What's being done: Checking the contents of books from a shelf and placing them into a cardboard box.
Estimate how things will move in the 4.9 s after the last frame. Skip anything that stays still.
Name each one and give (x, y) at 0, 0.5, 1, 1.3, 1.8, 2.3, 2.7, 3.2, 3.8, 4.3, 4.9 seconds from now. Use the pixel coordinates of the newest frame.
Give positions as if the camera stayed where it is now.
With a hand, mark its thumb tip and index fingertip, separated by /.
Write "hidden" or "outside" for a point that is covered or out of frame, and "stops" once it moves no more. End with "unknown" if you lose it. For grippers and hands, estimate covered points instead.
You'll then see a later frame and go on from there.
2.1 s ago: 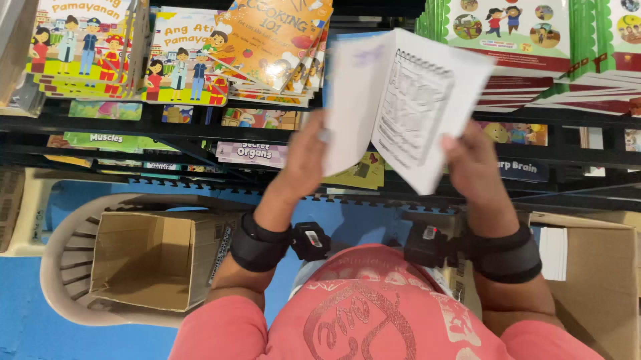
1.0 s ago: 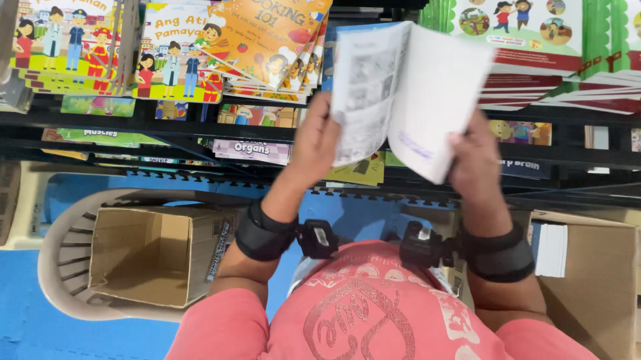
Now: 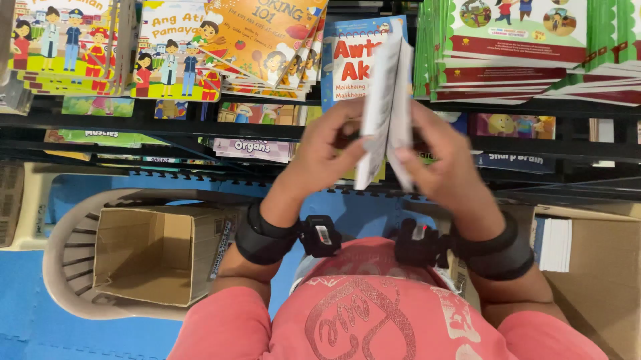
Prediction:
blue Awtor Ako! book: (387, 112) (392, 95) (399, 102) (404, 105) (401, 109) (405, 108) (432, 104) (549, 156) (535, 221) (498, 224) (500, 218)
left hand: (368, 144)/(371, 107) (382, 139)/(386, 102) (311, 107)/(327, 85) (294, 111)/(307, 87) (290, 115)/(302, 95) (322, 129)/(327, 104) (422, 173)/(429, 120) (504, 119)/(542, 77) (535, 195)/(545, 192) (524, 205)/(516, 205) (514, 204)/(507, 196)
right hand: (408, 146)/(405, 101) (381, 158)/(397, 95) (489, 134)/(486, 87) (516, 132)/(504, 92) (511, 139)/(503, 106) (491, 145)/(487, 108) (440, 155)/(460, 119) (564, 203)/(591, 185) (548, 246)/(557, 242) (491, 241)/(492, 242) (496, 243)/(496, 242)

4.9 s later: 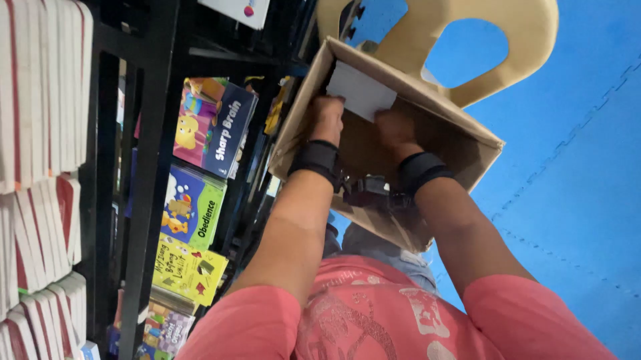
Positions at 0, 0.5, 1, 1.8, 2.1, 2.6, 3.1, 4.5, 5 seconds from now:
blue Awtor Ako! book: (90, 352) (90, 352) (90, 352) (90, 352) (90, 352) (92, 315) (117, 334) (102, 337) (87, 348)
left hand: (344, 97)/(336, 96) (345, 112)/(341, 110) (346, 110)/(346, 108) (275, 234)/(281, 211) outside (124, 354)/outside outside outside outside
right hand: (381, 127)/(382, 123) (383, 130)/(384, 130) (363, 132)/(366, 122) (282, 171)/(260, 163) (150, 322)/(123, 321) (119, 313)/(116, 299) outside/(89, 350) (63, 347)/(44, 320) outside

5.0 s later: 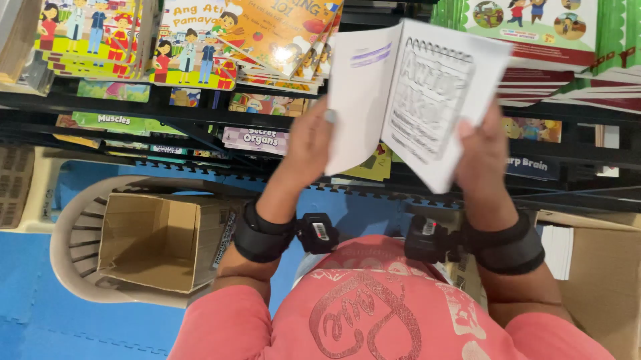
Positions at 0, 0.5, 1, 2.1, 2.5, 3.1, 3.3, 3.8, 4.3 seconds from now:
blue Awtor Ako! book: (403, 102) (400, 93) (395, 101) (408, 109) (380, 117) (382, 129) (384, 124) (412, 109) (414, 109)
left hand: (328, 114)/(342, 97) (390, 138)/(393, 97) (378, 130)/(385, 101) (303, 98)/(317, 78) (349, 111)/(360, 97) (380, 128)/(375, 103) (368, 127)/(368, 102) (303, 100)/(316, 78) (304, 102)/(317, 81)
right hand: (461, 125)/(475, 78) (393, 153)/(417, 73) (398, 142)/(421, 74) (518, 123)/(490, 100) (397, 143)/(405, 88) (377, 158)/(394, 89) (399, 134)/(399, 90) (525, 121)/(514, 99) (526, 121)/(515, 90)

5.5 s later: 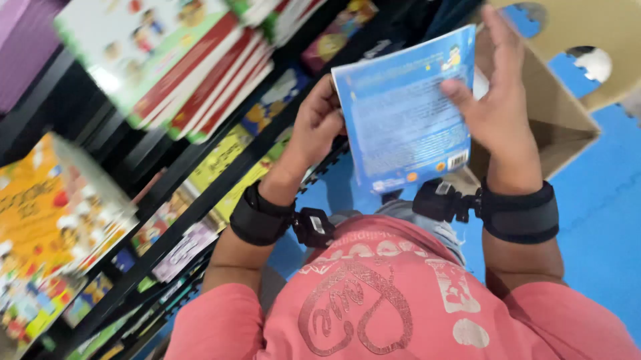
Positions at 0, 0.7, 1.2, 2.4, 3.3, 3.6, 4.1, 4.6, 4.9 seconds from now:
blue Awtor Ako! book: (409, 112) (409, 69) (443, 100) (427, 104) hidden hidden hidden hidden hidden
orange Cooking 101 book: (40, 205) (40, 205) (40, 205) (40, 205) (40, 205) (40, 205) (40, 205) (58, 179) (53, 183)
left hand: (347, 112)/(355, 78) (375, 81)/(380, 59) (443, 72)/(453, 30) (405, 99)/(401, 97) (459, 83)/(455, 78) (365, 64)/(367, 46) (48, 240)/(2, 233) (106, 217)/(76, 206) (123, 220)/(96, 205)
right hand: (440, 79)/(491, 14) (472, 62)/(477, 60) (455, 108)/(455, 103) (437, 134)/(439, 132) (444, 120)/(440, 117) (408, 20)/(400, 16) (180, 146)/(171, 153) (125, 159)/(130, 169) (87, 146)/(81, 151)

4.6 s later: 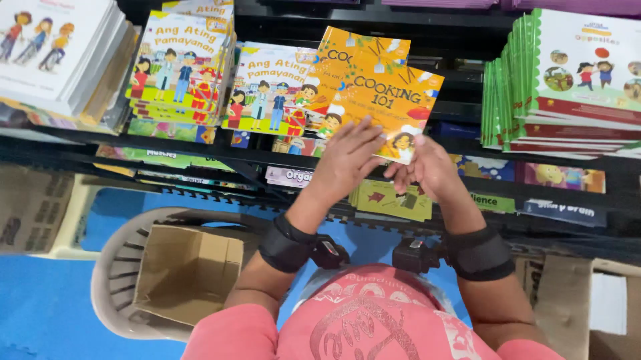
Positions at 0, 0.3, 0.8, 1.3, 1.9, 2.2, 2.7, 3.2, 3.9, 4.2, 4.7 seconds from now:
orange Cooking 101 book: (383, 108) (394, 111) (402, 117) (378, 114) (394, 122) (393, 129) (388, 129) (398, 125) (416, 135) (421, 127) (420, 129)
left hand: (379, 159)/(383, 138) (390, 174)/(395, 151) (350, 154)/(358, 146) (289, 155)/(291, 153) (314, 170)/(320, 159) (394, 181)/(385, 133) (404, 182)/(387, 122) (315, 145)/(323, 109) (328, 147)/(341, 115) (396, 164)/(411, 118) (400, 158)/(404, 124)
right hand: (418, 136)/(396, 138) (451, 121)/(409, 107) (456, 123)/(412, 106) (448, 126)/(413, 108) (453, 132)/(418, 114) (438, 157)/(406, 140) (407, 166)/(393, 145) (502, 140)/(466, 126) (525, 152)/(491, 140) (411, 172)/(428, 129) (425, 166)/(421, 131)

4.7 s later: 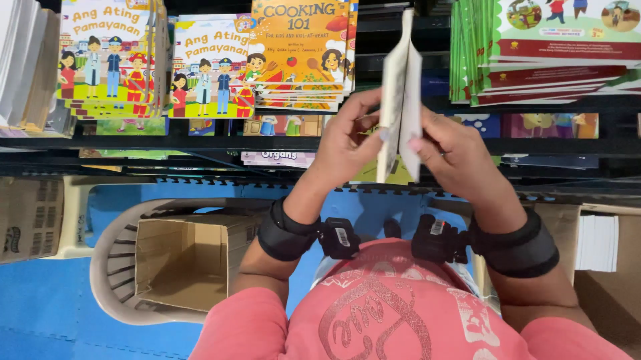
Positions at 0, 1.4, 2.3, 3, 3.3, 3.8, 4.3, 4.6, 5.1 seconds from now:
orange Cooking 101 book: (401, 100) (390, 107) (437, 108) outside (639, 223) (560, 211) (555, 211) (554, 202) outside
left hand: (385, 132)/(386, 93) (334, 110)/(344, 84) (379, 115)/(390, 93) (614, 204)/outside (618, 202)/(640, 194) (544, 215)/(545, 190) (535, 211)/(536, 206) (555, 202)/(552, 200) outside
right hand: (412, 139)/(405, 99) (445, 120)/(445, 96) (475, 117)/(517, 91) outside (631, 236)/(640, 229) (555, 219)/(556, 215) (560, 218)/(569, 210) (554, 211)/(551, 207) outside

